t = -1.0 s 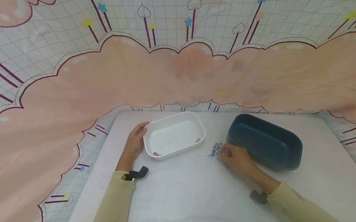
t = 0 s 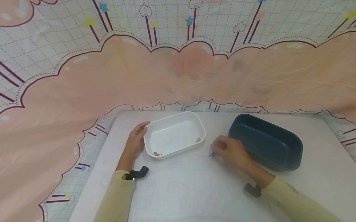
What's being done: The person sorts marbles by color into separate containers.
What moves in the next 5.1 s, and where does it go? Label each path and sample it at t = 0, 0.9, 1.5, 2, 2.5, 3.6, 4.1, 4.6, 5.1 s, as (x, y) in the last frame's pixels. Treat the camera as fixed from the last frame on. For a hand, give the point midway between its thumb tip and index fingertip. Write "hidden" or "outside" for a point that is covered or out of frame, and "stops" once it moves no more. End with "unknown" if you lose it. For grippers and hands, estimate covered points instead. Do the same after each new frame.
amber glass marble: (211, 146) (203, 133) (198, 126) (195, 122) (193, 120) (192, 121) (196, 120) (189, 141) (189, 141)
right hand: (208, 147) (199, 133) (195, 126) (193, 122) (191, 120) (190, 120) (194, 120) (199, 122) (204, 127)

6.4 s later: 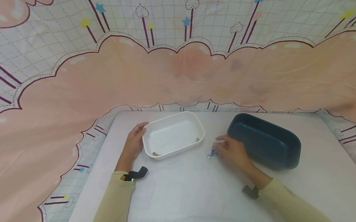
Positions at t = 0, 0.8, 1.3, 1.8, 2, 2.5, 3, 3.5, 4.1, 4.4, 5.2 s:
amber glass marble: hidden (219, 146) (219, 146) (219, 146) (219, 148) (219, 150) (219, 152) (219, 154) (217, 152) (214, 148) (209, 139)
right hand: (211, 142) (213, 145) (215, 147) (216, 148) (216, 150) (215, 152) (215, 154) (215, 154) (213, 150) (211, 147) (206, 139)

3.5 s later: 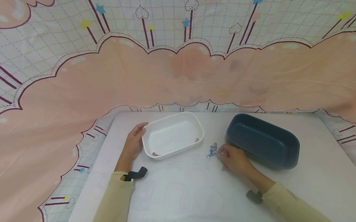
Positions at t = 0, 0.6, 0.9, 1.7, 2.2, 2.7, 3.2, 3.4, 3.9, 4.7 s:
amber glass marble: (218, 154) (216, 152) (214, 148) (209, 139) (203, 133) (200, 129) (197, 129) (195, 129) (189, 129) (187, 128)
right hand: (214, 154) (212, 150) (211, 147) (205, 139) (200, 133) (197, 128) (194, 128) (193, 128) (187, 128) (185, 128)

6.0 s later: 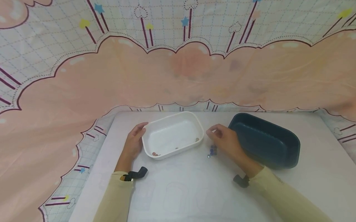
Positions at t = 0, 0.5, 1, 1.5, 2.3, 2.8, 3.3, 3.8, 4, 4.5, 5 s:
right hand: (204, 132) (208, 138) (209, 141) (210, 144) (214, 144) (215, 147) (215, 151) (215, 151) (214, 150) (213, 149) (212, 147)

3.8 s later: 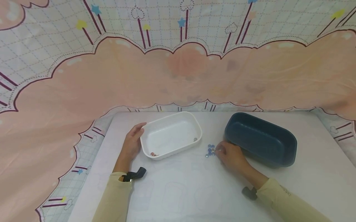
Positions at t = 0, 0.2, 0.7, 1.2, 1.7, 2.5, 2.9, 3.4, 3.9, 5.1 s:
amber glass marble: (216, 152) (215, 152) (214, 150) (213, 148) (211, 145) (203, 137) (196, 131) (193, 126) (189, 125) (187, 123)
right hand: (213, 150) (212, 150) (211, 149) (210, 147) (208, 144) (199, 136) (194, 131) (190, 125) (187, 123) (185, 123)

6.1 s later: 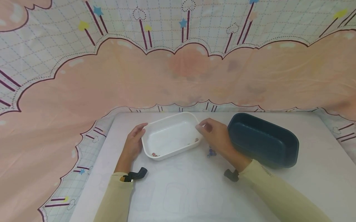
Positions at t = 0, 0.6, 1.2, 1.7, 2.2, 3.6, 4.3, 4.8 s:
right hand: (195, 126) (204, 134) (208, 141) (209, 146) (210, 149) stops

